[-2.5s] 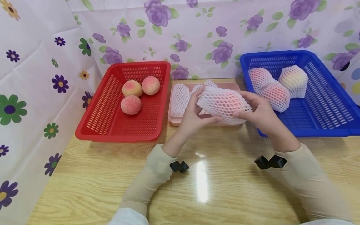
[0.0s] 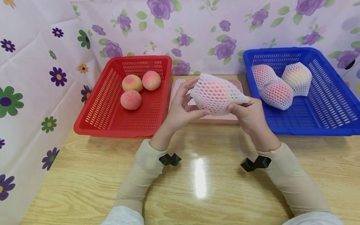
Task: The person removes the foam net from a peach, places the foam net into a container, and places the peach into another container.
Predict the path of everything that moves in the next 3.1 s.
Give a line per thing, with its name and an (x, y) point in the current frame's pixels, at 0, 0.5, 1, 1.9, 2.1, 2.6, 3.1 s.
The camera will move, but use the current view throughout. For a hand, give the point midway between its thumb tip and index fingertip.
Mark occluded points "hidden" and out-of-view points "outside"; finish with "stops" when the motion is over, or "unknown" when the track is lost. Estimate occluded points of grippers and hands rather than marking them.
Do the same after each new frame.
pink peach: (215, 95) (214, 94) (218, 96) (215, 100) (213, 101) (202, 105) (199, 99)
white foam net: (217, 95) (216, 94) (220, 96) (218, 101) (218, 101) (220, 104) (219, 98)
left hand: (201, 95) (199, 93) (202, 94) (195, 101) (196, 101) (201, 102) (195, 96)

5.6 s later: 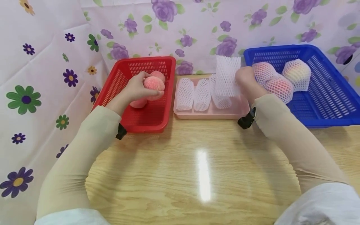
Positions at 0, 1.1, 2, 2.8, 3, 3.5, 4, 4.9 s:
pink peach: (154, 87) (154, 94) (157, 96) stops
white foam net: (228, 76) (223, 90) (229, 87) (230, 85) (233, 83) (237, 82) (239, 86) (239, 86)
left hand: (155, 86) (156, 92) (158, 95) (156, 92) (155, 89) (156, 88) (160, 80) (221, 82)
right hand: (235, 78) (231, 79) (232, 87) (229, 91) (229, 87) (232, 80) (246, 61) (284, 32)

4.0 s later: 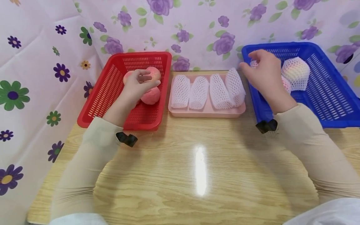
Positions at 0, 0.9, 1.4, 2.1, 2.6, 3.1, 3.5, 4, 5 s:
left hand: (153, 77) (216, 81) (244, 92) (255, 107) stops
right hand: (242, 59) (283, 29) (300, 34) (302, 54) unknown

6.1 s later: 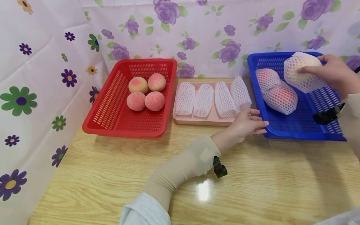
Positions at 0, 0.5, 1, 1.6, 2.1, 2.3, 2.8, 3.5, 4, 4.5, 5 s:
pale yellow peach: (301, 68) (297, 71) (291, 78) (277, 86) (263, 97) (256, 103) (244, 108) (227, 111) (222, 109) (222, 111) (222, 112)
white foam net: (304, 72) (300, 74) (294, 81) (280, 90) (266, 99) (258, 104) (246, 110) (227, 111) (221, 109) (221, 111) (223, 112)
left hand: (261, 119) (261, 119) (259, 119) (248, 105) (241, 100) (237, 101) (230, 107) (214, 110) (209, 109) (208, 110) (200, 101)
right hand: (299, 72) (296, 70) (288, 75) (273, 83) (260, 94) (253, 98) (243, 102) (225, 110) (219, 109) (219, 111) (221, 112)

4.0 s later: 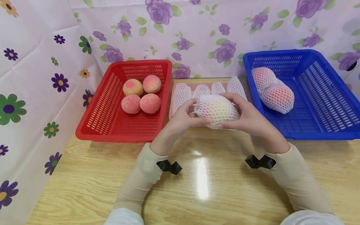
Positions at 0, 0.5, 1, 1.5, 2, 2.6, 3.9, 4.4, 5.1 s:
pale yellow peach: (218, 111) (218, 113) (219, 114) (218, 114) (218, 113) (209, 111) (199, 125) (191, 121) (157, 102)
white foam net: (217, 111) (217, 113) (219, 113) (220, 113) (219, 113) (217, 113) (213, 130) (210, 127) (205, 105)
left hand: (205, 111) (204, 112) (196, 103) (197, 109) (199, 109) (200, 109) (195, 125) (188, 119) (155, 100)
right hand: (216, 110) (215, 113) (218, 114) (217, 113) (216, 111) (216, 112) (212, 127) (212, 124) (216, 104)

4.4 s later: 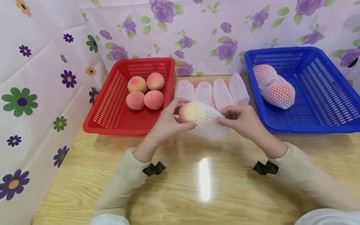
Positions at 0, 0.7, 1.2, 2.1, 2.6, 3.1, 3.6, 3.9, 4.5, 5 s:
pale yellow peach: (193, 115) (161, 96) (134, 90) (117, 101) (119, 109) (118, 114) (120, 117) (121, 117) (123, 116) (126, 116)
white foam net: (212, 121) (207, 99) (202, 79) (194, 73) (195, 82) (194, 89) (196, 92) (196, 93) (196, 90) (196, 88)
left hand: (191, 113) (159, 94) (133, 87) (117, 96) (120, 105) (120, 110) (123, 113) (123, 113) (124, 112) (126, 110)
right hand: (213, 118) (217, 98) (211, 81) (200, 77) (199, 84) (199, 93) (199, 97) (200, 95) (200, 93) (202, 89)

